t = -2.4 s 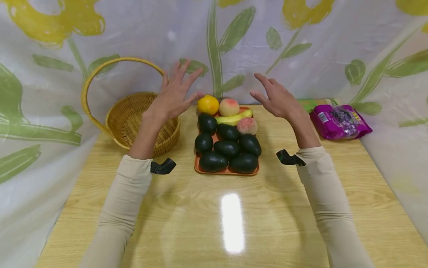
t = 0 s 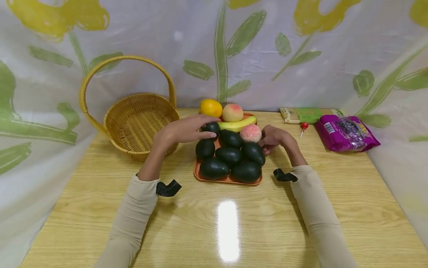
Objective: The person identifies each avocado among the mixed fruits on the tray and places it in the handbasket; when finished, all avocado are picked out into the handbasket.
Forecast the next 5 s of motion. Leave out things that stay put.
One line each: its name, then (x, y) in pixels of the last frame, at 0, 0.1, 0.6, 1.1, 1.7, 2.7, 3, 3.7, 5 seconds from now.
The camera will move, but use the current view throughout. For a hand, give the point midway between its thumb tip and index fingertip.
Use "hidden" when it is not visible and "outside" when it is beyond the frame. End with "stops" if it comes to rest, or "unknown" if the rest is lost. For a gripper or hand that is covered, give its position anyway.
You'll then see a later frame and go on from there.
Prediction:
dark green avocado: (205, 149) (205, 149) (206, 150) (205, 148) (195, 124) (139, 111) (131, 115) (130, 119) hidden
left hand: (213, 130) (213, 131) (211, 143) (209, 147) (199, 123) (143, 109) (135, 115) (130, 115) (166, 106)

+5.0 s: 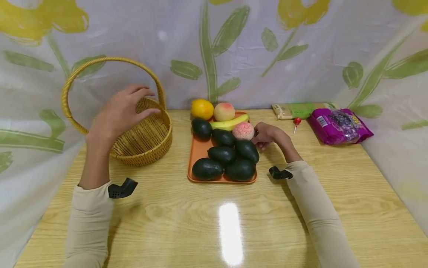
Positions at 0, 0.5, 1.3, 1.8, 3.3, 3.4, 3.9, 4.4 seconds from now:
dark green avocado: (207, 169) (207, 169) (207, 169) (209, 169) (175, 129) (166, 123) (133, 104) (137, 109)
left hand: (154, 107) (192, 123) (208, 170) (205, 178) (174, 136) (166, 129) (135, 110) (137, 114)

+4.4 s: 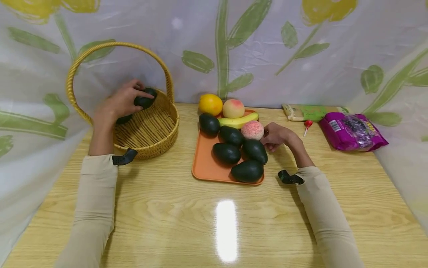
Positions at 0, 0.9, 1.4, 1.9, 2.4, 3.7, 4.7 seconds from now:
dark green avocado: (144, 99) (141, 103) (136, 103) stops
left hand: (144, 105) (141, 104) (155, 99) (179, 104) (202, 123) (223, 162) (224, 161)

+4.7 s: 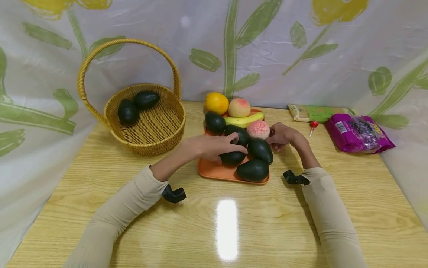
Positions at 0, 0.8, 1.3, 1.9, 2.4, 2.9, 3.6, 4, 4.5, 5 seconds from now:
dark green avocado: (232, 154) (226, 140) (205, 116) (166, 81) (157, 83) (167, 104) (167, 109) (166, 111) (162, 112) (162, 112)
left hand: (229, 159) (223, 145) (203, 119) (166, 84) (156, 79) (166, 98) (168, 103) (168, 102) (174, 97) (204, 103)

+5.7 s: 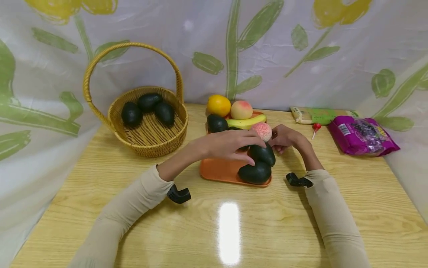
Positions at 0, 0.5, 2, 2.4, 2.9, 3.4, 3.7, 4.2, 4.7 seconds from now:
dark green avocado: (255, 173) (255, 173) (250, 158) (235, 142) (204, 123) (163, 116) (140, 124) (133, 130) (133, 132)
left hand: (253, 156) (250, 175) (250, 162) (239, 142) (208, 123) (168, 114) (148, 119) (136, 126) (132, 126)

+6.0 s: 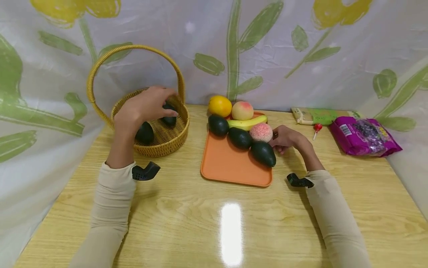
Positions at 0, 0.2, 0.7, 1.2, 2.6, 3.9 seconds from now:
dark green avocado: (218, 126) (218, 126) (218, 126) (219, 127) (217, 129) (157, 114)
left hand: (175, 108) (188, 109) (213, 113) (219, 125) (220, 128) (160, 109)

